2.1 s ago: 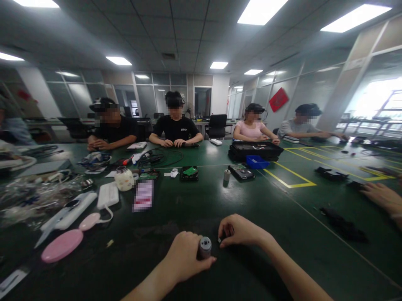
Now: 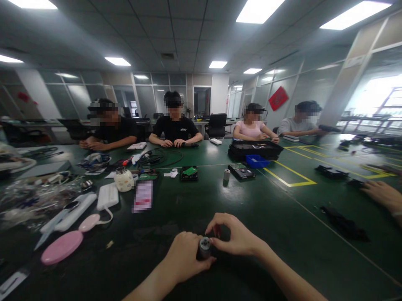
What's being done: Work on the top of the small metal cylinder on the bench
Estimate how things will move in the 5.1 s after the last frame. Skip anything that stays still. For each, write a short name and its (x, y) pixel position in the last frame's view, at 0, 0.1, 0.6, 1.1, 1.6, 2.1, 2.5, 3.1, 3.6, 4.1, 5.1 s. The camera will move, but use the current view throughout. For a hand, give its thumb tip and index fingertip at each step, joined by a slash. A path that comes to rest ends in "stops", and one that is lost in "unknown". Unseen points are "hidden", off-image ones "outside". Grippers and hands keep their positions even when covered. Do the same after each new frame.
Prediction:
right hand: (212, 243)/(207, 235) (212, 246)/(207, 239) (210, 247)/(207, 240) (205, 247)/(204, 242) (205, 253)/(201, 237) (205, 261)/(204, 239) (204, 259)/(205, 239) (203, 258)/(205, 239) (202, 257)/(206, 240) (205, 255)/(202, 237) (206, 247)/(205, 236)

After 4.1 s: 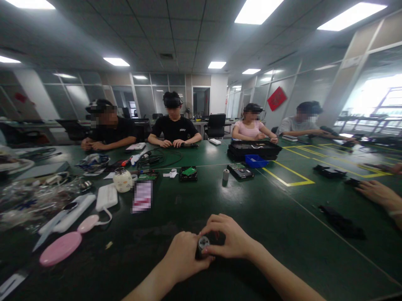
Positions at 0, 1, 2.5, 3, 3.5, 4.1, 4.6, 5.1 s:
right hand: (204, 255)/(201, 237) (205, 247)/(204, 236) (209, 246)/(201, 231) (210, 247)/(200, 225) (209, 248)/(201, 223) (213, 233)/(206, 216) (214, 239)/(205, 221) (212, 233)/(205, 222)

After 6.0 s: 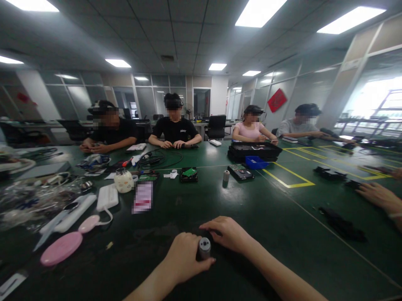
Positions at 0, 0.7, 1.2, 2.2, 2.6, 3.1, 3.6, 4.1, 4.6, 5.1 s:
right hand: (213, 234)/(199, 228) (208, 244)/(200, 240) (210, 247)/(200, 247) (209, 245)/(199, 226) (208, 248)/(198, 224) (206, 246)/(197, 230) (209, 248)/(198, 229) (209, 247)/(199, 228) (206, 245)/(198, 229) (209, 247)/(199, 228)

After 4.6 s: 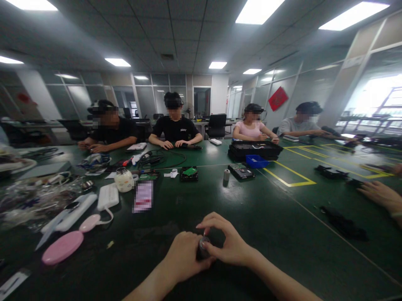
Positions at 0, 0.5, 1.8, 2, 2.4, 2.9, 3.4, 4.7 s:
right hand: (206, 244)/(198, 228) (209, 246)/(199, 227) (203, 240)/(199, 217) (207, 241)/(205, 210) (210, 247)/(202, 214) stops

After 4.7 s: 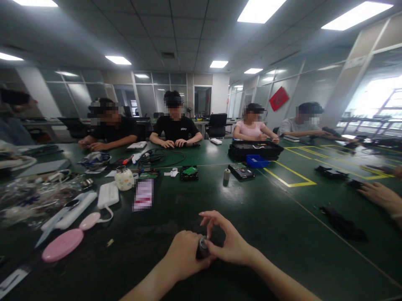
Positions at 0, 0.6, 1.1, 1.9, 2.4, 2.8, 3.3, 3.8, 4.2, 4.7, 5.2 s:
right hand: (208, 245)/(201, 215) (210, 243)/(202, 215) (210, 245)/(201, 215) (210, 246)/(202, 214) (215, 229)/(208, 203) (223, 224)/(212, 200) (226, 226)/(211, 203) (226, 224)/(211, 203) (226, 224)/(211, 202) (228, 224)/(216, 206) (229, 224)/(214, 204)

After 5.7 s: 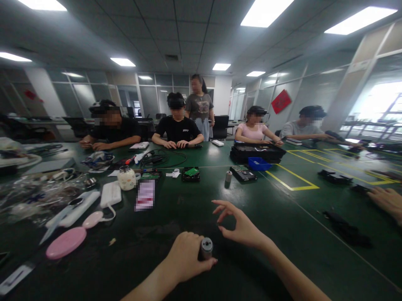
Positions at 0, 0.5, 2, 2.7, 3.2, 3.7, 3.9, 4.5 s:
right hand: (222, 229)/(214, 202) (211, 245)/(205, 212) (211, 243)/(202, 217) (212, 245)/(202, 234) (211, 245)/(203, 218) stops

